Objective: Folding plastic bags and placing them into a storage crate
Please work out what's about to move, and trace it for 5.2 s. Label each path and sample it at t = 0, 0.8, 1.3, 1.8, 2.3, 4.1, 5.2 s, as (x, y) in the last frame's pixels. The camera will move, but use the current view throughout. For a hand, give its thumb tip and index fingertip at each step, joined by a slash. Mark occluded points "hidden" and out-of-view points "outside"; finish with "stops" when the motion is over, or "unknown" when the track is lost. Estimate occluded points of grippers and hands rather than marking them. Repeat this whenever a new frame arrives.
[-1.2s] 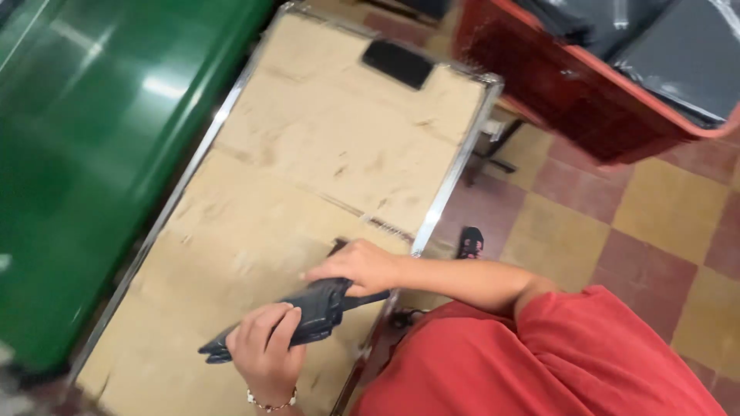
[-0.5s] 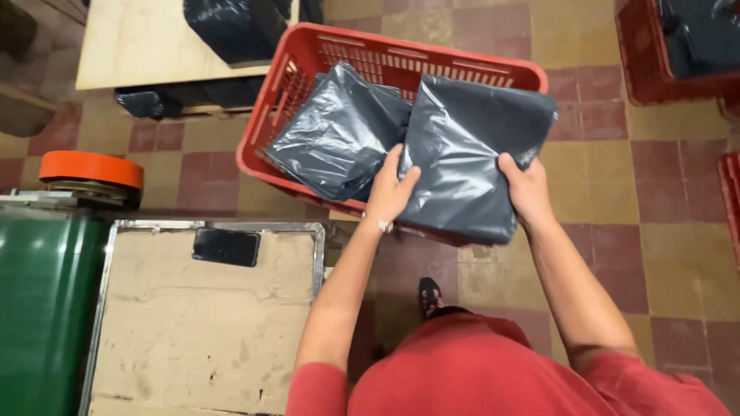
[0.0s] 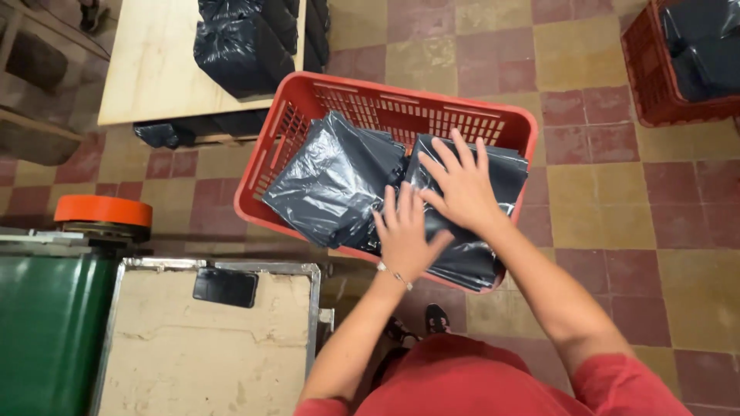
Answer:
folded black plastic bags: (468, 208) (465, 215) (465, 215) (465, 215) (465, 215) (466, 231) outside
stack of glossy black plastic bags: (333, 181) (333, 186) (330, 179) (324, 174) (337, 182) (361, 171) (631, 217)
red plastic crate: (387, 176) (387, 176) (387, 176) (387, 176) (387, 176) (406, 180) (635, 227)
left hand: (450, 238)/(421, 193) (335, 137)/(319, 134) (318, 150)/(314, 145) (334, 220)/(323, 214) (347, 237)/(335, 231) unknown
right hand: (423, 189)/(425, 153) (375, 174)/(378, 141) (357, 161)/(373, 130) (329, 142)/(321, 112) (330, 148)/(336, 120) (514, 200)/(517, 204) outside

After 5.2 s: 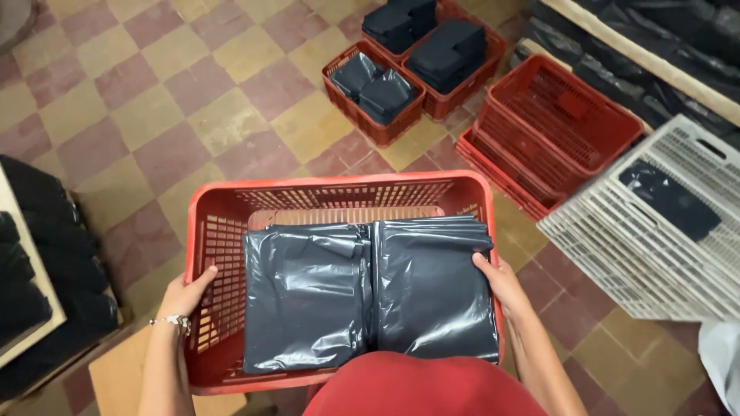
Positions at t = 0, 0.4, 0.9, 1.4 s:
folded black plastic bags: (435, 289) (377, 185) (329, 85) (295, 22)
stack of glossy black plastic bags: (306, 297) (270, 195) (232, 88) (208, 14)
red plastic crate: (343, 281) (300, 182) (264, 78) (238, 9)
left hand: (222, 269)/(211, 286) (195, 182)/(193, 194) (169, 92)/(168, 104) (148, 32)/(148, 47)
right hand: (468, 250)/(469, 250) (404, 147)/(404, 148) (347, 38)/(347, 47) outside

